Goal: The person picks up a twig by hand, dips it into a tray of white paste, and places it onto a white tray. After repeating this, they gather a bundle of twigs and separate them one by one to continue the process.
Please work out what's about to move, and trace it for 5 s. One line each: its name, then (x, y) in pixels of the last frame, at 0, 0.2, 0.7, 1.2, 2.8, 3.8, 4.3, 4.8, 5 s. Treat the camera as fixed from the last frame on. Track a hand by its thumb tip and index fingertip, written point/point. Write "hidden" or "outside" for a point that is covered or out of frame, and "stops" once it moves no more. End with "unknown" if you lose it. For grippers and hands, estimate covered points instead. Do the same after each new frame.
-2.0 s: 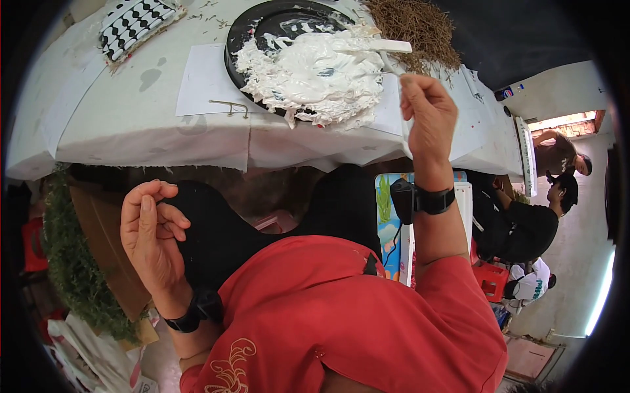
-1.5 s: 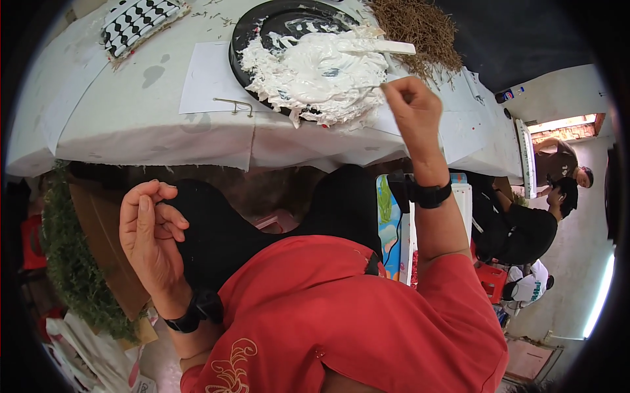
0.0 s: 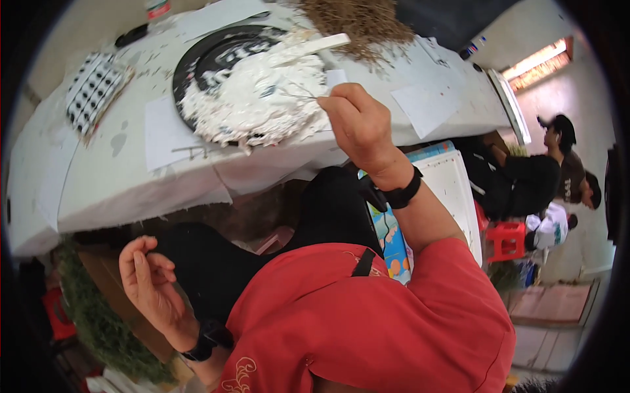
small forked twig: (300, 93) (336, 80) (429, 95) (429, 100) stops
bundle of brown twigs: hidden hidden hidden hidden (356, 63) (369, 66) (369, 85) (378, 87) (384, 88)
left hand: (135, 255)/(139, 239) (134, 251)/(138, 236) (114, 160)/(117, 152) (117, 139)/(121, 134) (128, 136)/(132, 133) (127, 134)/(132, 132) (125, 134)/(130, 130) (118, 146)/(123, 138) (305, 115)/(309, 111)
right hand: (334, 103)/(327, 100) (361, 93)/(361, 88) (437, 101)/(438, 100) (438, 106)/(442, 102) (358, 83)/(355, 65) (370, 73)/(372, 59) (367, 89)/(371, 84) (381, 85)/(372, 88) (382, 86)/(372, 91)

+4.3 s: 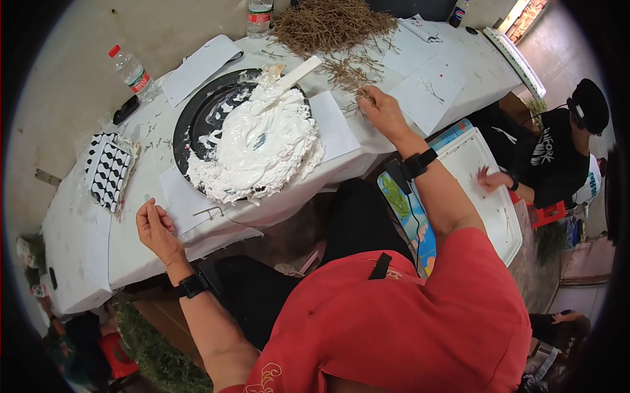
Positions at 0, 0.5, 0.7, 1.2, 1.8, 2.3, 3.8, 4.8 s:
bundle of brown twigs: (361, 95) (371, 95) (377, 95) (378, 88) (379, 88) (375, 95) (383, 91) (388, 98)
left hand: (150, 204)/(153, 200) (146, 222)/(148, 214) (288, 170)/(292, 163) (351, 113)/(344, 100) (350, 111)/(341, 109) (365, 114)/(357, 110) (365, 101)/(360, 99) (388, 133)/(367, 116)
right hand: (361, 100)/(363, 93) (373, 93)/(365, 98) (373, 94)/(366, 101) (376, 90)/(368, 98) (377, 90)/(370, 99) (372, 88)/(367, 97) (382, 86)/(374, 101) (382, 106)/(379, 114)

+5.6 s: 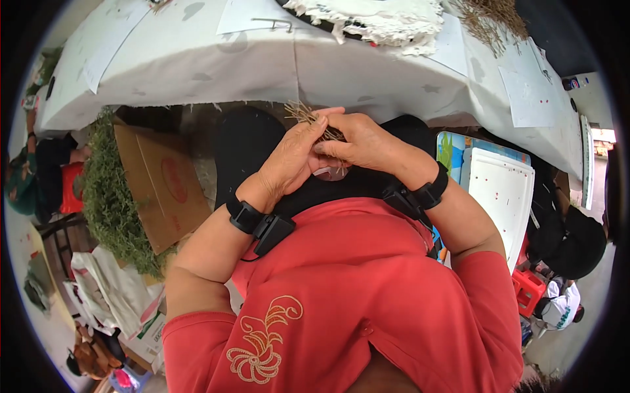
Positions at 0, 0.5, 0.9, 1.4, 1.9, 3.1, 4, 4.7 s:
bundle of brown twigs: (313, 122) (323, 147) (319, 150) (315, 143) (302, 140) (313, 114) (191, 162) (179, 165)
small forked twig: hidden hidden hidden hidden hidden (347, 118) (412, 13) (407, 13)
left hand: (323, 114)/(343, 116) (323, 129)/(348, 135) (316, 130)/(339, 141) (324, 135)/(337, 147) (319, 130)/(327, 141) (341, 104)/(352, 111) (213, 144)/(226, 137) (202, 144)/(217, 137)
right hand: (323, 145)/(317, 129) (345, 167)/(325, 137) (358, 173)/(337, 144) (343, 154)/(343, 143) (328, 134)/(329, 122) (362, 127)/(360, 114) (441, 34)/(438, 26) (437, 34)/(434, 29)

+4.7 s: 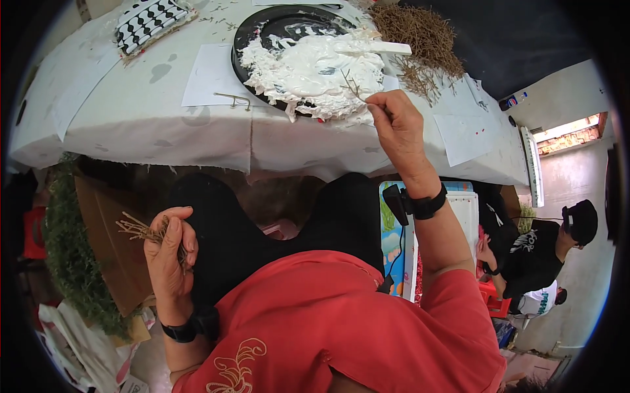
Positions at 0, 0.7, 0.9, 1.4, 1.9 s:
small forked twig: (352, 86) (375, 83) (387, 86) (364, 89) (308, 88)
right hand: (377, 103)/(375, 99) (394, 107)/(392, 101) (408, 103)/(406, 97) (388, 103)/(387, 99) (345, 102)/(335, 95)

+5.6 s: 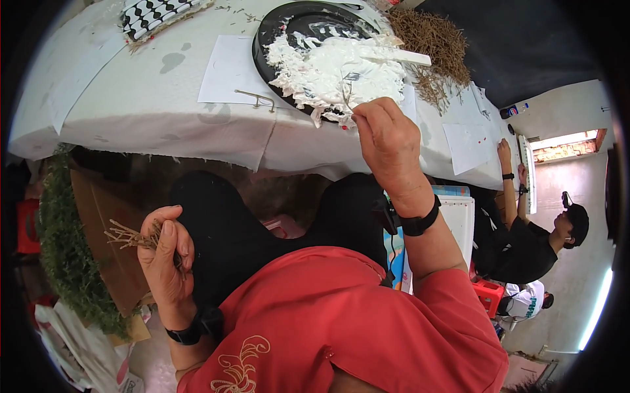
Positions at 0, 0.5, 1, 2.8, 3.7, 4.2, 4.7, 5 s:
bundle of brown twigs: (142, 241) hidden hidden (138, 237) hidden hidden (138, 233) (147, 221)
small forked twig: (346, 95) (352, 85) (363, 83) (385, 79) (368, 91) (374, 83) (395, 72) (463, 98)
right hand: (365, 116)/(364, 111) (375, 111)/(372, 108) (380, 104)/(382, 101) (406, 89)/(406, 87) (392, 113)/(390, 107) (396, 108)/(392, 101) (405, 92)/(406, 88) (465, 112)/(467, 108)

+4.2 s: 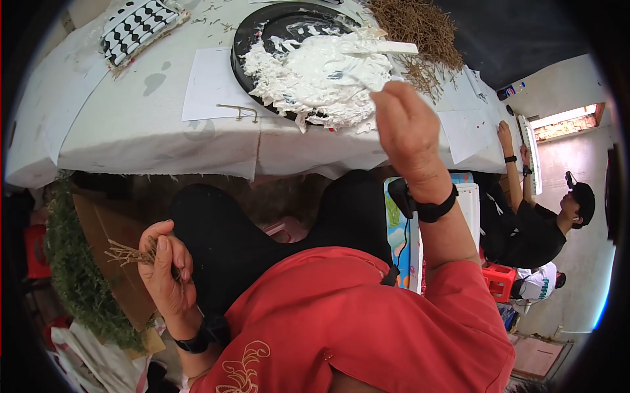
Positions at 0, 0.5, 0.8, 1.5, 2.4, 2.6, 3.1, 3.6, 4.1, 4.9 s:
bundle of brown twigs: hidden (140, 255) (146, 242) (197, 219) (185, 273) (188, 273) (182, 273) (185, 270) (193, 234) (292, 235)
small forked twig: (356, 82) (377, 67) (455, 85) (469, 129) (473, 138) (473, 138) (473, 138) hidden hidden hidden
right hand: (383, 104)/(377, 97) (392, 86)/(392, 82) (459, 99)/(461, 94) (470, 138)/(471, 134) (430, 124)/(431, 111) (429, 125)/(431, 111) (449, 127)/(444, 113) (437, 121)/(439, 109) (439, 126)/(440, 113) (316, 241)/(314, 234)

